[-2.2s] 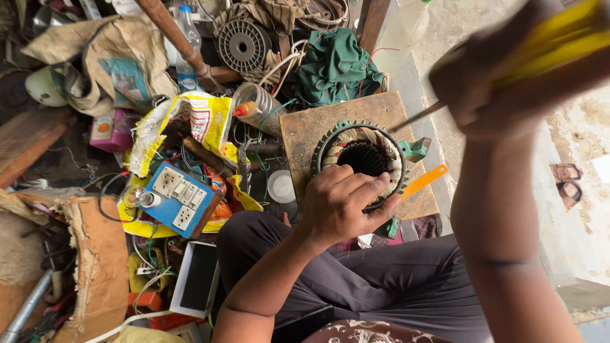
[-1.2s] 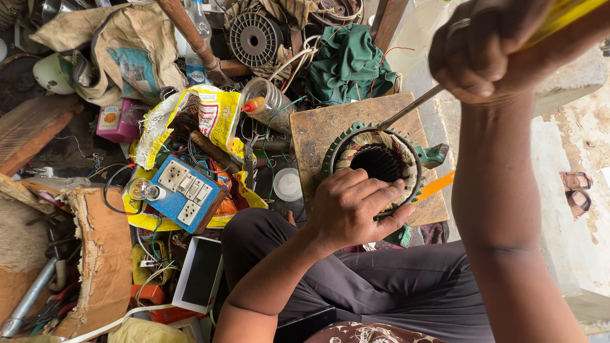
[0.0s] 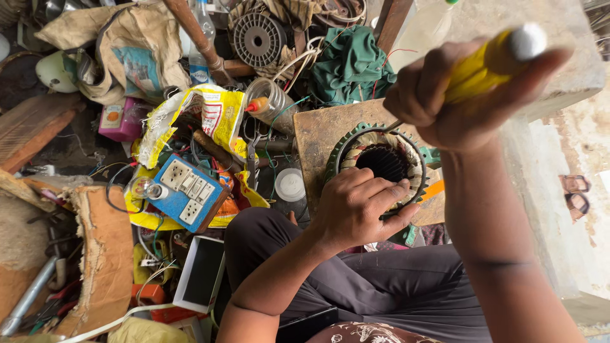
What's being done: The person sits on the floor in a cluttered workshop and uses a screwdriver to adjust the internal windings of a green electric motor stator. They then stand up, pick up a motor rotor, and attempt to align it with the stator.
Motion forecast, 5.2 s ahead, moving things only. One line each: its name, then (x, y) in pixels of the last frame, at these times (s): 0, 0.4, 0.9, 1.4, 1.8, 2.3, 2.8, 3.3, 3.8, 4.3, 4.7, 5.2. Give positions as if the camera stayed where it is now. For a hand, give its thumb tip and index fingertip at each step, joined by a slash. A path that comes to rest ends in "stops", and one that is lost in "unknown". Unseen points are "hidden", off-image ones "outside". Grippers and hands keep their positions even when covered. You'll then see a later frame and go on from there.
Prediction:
yellow-handled screwdriver: (456, 86) (483, 49) (441, 48) (455, 72) (465, 87) (444, 93) (516, 177) (454, 181) (378, 121) (443, 120) (434, 92) (368, 96)
green electric motor stator: (379, 170) (377, 171) (382, 175) (382, 177) (388, 183) (385, 188) (383, 174) (382, 177) (376, 198) (376, 171) (375, 173) (365, 182)
left hand: (414, 206)/(403, 187) (409, 206)/(401, 186) (417, 215)/(407, 193) (415, 216)/(404, 197) (365, 222)/(361, 183) (322, 204)/(344, 175) (339, 175)/(366, 182) (338, 170)/(377, 162) (350, 168)/(369, 174) (332, 170)/(322, 128) (339, 168)/(330, 137) (334, 171)/(340, 160)
right hand: (585, 59)/(447, 116) (609, 22)/(486, 61) outside/(437, 79) (607, 45)/(443, 100) (558, 52)/(437, 119) (568, 71)/(434, 118) outside/(544, 165) (536, 188)/(479, 161) (338, 121)/(348, 122) (415, 105)/(427, 73) (423, 64)/(427, 62) (347, 105)/(356, 89)

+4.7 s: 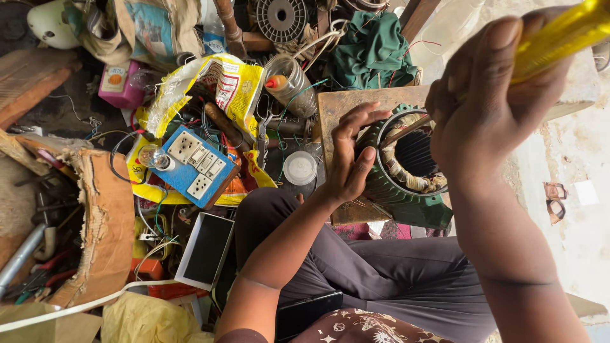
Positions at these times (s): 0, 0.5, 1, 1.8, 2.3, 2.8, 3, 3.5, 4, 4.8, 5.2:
yellow-handled screwdriver: (505, 74) (445, 68) (485, 85) (579, 121) outside (540, 313) (565, 315) (572, 313) (555, 318) (566, 160) (561, 186)
green electric motor stator: (410, 157) (398, 167) (409, 160) (427, 167) (440, 159) (437, 157) (438, 159) (440, 153) (440, 153) (443, 154) (439, 157)
left hand: (370, 148)/(366, 115) (366, 152)/(372, 140) (371, 150)/(380, 142) (389, 155)/(388, 120) (428, 191)/(432, 180) (432, 191)/(428, 178) (434, 193)/(429, 179) (435, 190)/(429, 176) (435, 191)/(428, 177) (441, 194)/(428, 182) (434, 192)/(424, 181)
right hand: (503, 41)/(502, 41) (422, 76)/(427, 60) (482, 87)/(468, 40) (583, 150)/(579, 102) outside (553, 314)/(603, 318) outside (594, 317)/(597, 284) (558, 307)/(511, 272) (563, 142)/outside (548, 164)/outside

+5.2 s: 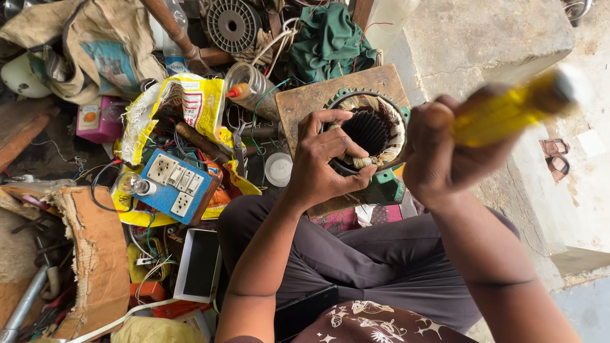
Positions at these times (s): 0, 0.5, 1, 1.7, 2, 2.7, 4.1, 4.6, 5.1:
yellow-handled screwdriver: (462, 129) (509, 134) (436, 120) (420, 162) (411, 168) (463, 158) (417, 72) (522, 31) (472, 44)
left hand: (372, 168)/(360, 160) (375, 163)/(366, 150) (382, 159)/(365, 153) (377, 157)/(361, 153) (379, 158)/(363, 152) (374, 156)/(358, 152) (386, 173)/(360, 160) (383, 175)/(360, 163) (386, 178)/(363, 165)
right hand: (446, 113)/(514, 84) (525, 125)/(556, 97) (406, 123)/(432, 94) (439, 180)/(446, 154) (432, 187)/(423, 157) (460, 157)/(473, 137) (383, 70)/(403, 52) (545, 7)/(494, 35) (448, 55)/(427, 57)

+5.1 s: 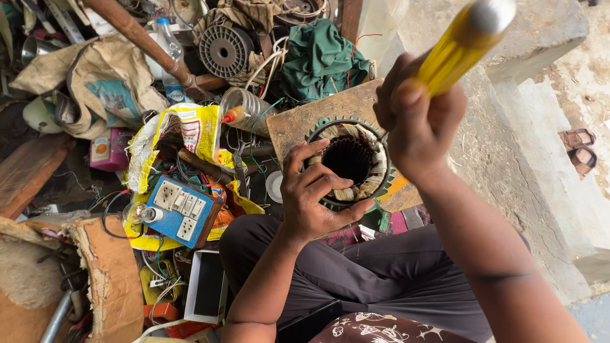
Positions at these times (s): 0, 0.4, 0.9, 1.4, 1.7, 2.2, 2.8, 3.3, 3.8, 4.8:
yellow-handled screwdriver: (431, 81) (387, 94) (443, 70) (388, 85) (368, 119) (561, 144) (434, 165) hidden hidden hidden
left hand: (369, 199)/(346, 188) (364, 195)/(341, 186) (362, 196)/(339, 186) (366, 197)/(343, 185) (367, 192)/(341, 184) (367, 196)/(337, 180) (362, 185)/(350, 173) (303, 174)/(268, 133) (327, 212)/(299, 157) (363, 207)/(339, 185)
right hand: (405, 95)/(393, 90) (367, 97)/(369, 98) (448, 73)/(409, 73) (389, 102)/(369, 95) (356, 141)/(355, 117) (561, 131)/(526, 117) (418, 169)/(428, 158) (410, 185)/(416, 181) (420, 184)/(416, 175) (412, 183)/(414, 172)

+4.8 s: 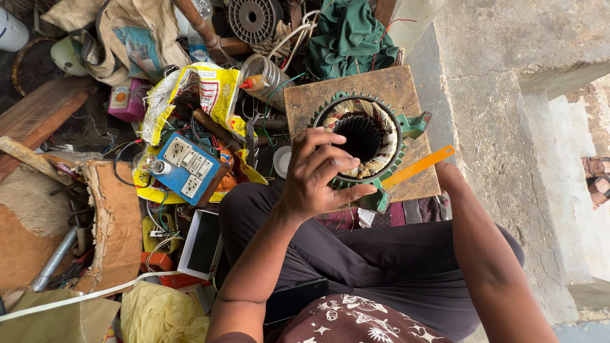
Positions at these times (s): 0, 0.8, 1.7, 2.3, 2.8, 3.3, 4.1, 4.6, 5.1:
green electric motor stator: (357, 141) (367, 140) (364, 142) (371, 149) (371, 144) (368, 146) (375, 142) (373, 125) (365, 131)
left hand: (376, 191)/(353, 166) (381, 194)/(359, 160) (377, 182)/(367, 165) (373, 189)/(377, 170) (371, 185)/(372, 170) (367, 198)/(344, 141) (387, 194)/(360, 162) (382, 170)/(357, 110) (348, 148)/(341, 91)
right hand: (427, 175)/(430, 164) (412, 163)/(414, 158) (442, 144)/(452, 147) (387, 191)/(387, 177) (382, 184)/(381, 170) (389, 240)/(397, 153) (401, 217)/(375, 160) (411, 184)/(397, 115) (419, 148)/(397, 96)

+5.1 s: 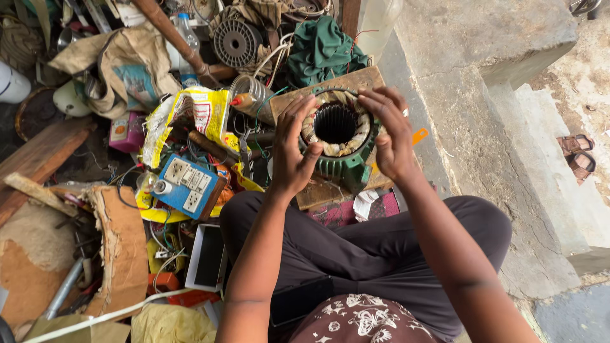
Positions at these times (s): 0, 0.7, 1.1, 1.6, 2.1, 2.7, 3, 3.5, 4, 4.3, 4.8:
green electric motor stator: (336, 130) (331, 147) (329, 146) (328, 130) (329, 127) (330, 132) (330, 128) (330, 126) (333, 122) (335, 124) (335, 128)
left hand: (320, 143)/(311, 96) (299, 121)/(302, 110) (302, 119)/(300, 119) (288, 116)/(289, 105) (283, 140)/(277, 109) (343, 215)/(323, 189) (345, 201)/(320, 174) (357, 197)/(344, 198) (350, 260)/(327, 247) (314, 166)/(316, 113) (330, 161)/(295, 108)
right hand: (381, 136)/(361, 95) (336, 144)/(344, 107) (332, 129)/(336, 108) (390, 102)/(356, 96) (382, 113)/(359, 100) (377, 109)/(359, 101) (372, 105)/(358, 99) (374, 100)/(361, 99) (379, 99)/(364, 97) (380, 98)/(365, 97) (381, 105)/(365, 101)

